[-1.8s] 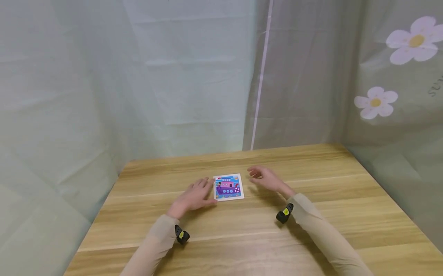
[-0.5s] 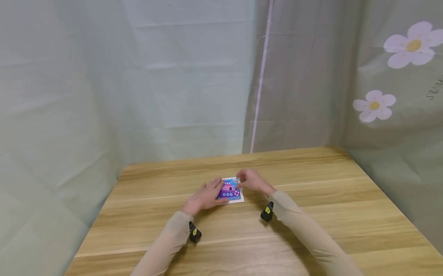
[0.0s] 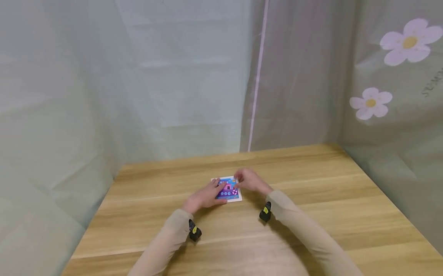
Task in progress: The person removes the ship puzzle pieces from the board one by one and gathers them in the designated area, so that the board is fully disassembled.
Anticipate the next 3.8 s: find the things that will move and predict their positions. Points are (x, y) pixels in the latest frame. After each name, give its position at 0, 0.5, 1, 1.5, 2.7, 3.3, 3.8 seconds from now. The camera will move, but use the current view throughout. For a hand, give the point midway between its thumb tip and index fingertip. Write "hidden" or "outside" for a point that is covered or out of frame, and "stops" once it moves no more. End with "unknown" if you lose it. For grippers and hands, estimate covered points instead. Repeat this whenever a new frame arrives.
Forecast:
blue sky puzzle piece: (233, 182) (232, 182) (232, 182) (232, 181) (233, 180) (233, 178) (241, 177)
right hand: (227, 183) (226, 184) (226, 184) (226, 183) (224, 181) (225, 175) (234, 173)

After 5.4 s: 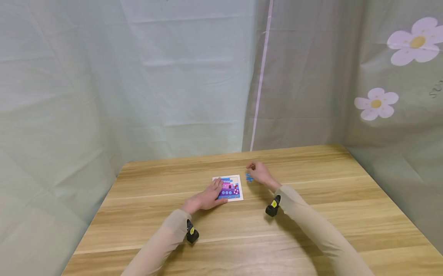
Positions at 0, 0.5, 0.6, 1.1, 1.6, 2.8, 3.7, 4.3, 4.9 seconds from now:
puzzle piece with ship cabin windows: (226, 181) (226, 181) (226, 181) (226, 181) (226, 181) (225, 181) (225, 181) (225, 181) (235, 177)
right hand: (240, 170) (231, 174) (229, 176) (224, 180) (224, 183) (222, 179) (222, 180) (222, 179) (233, 175)

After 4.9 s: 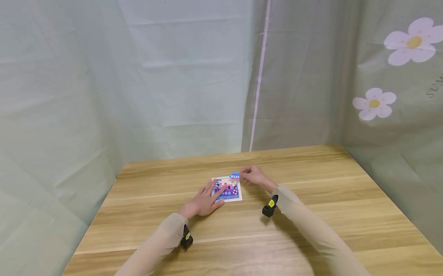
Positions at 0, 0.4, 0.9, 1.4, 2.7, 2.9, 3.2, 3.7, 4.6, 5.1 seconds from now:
puzzle piece with ship cabin windows: (235, 177) (243, 176) (253, 175) (260, 175) stops
right hand: (232, 176) (241, 174) (250, 173) (257, 173) (251, 172) (246, 172) (240, 173) (227, 176) (216, 178) (214, 179)

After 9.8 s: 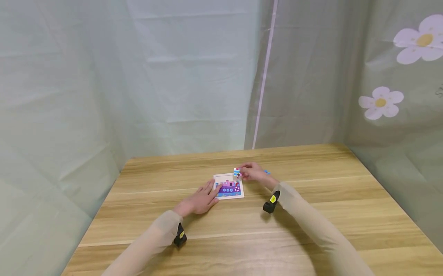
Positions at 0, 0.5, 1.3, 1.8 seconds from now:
corner puzzle piece with red logo: (237, 173) (247, 170) (259, 165) (265, 166)
right hand: (232, 170) (242, 167) (253, 163) (259, 163)

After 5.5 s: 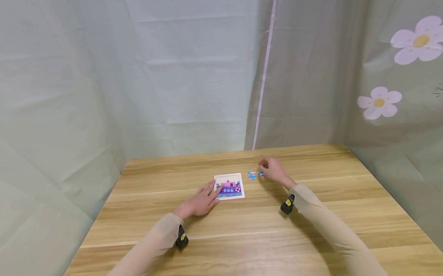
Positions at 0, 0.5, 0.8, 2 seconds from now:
right hand: (252, 166) (243, 172) (238, 174) (230, 186)

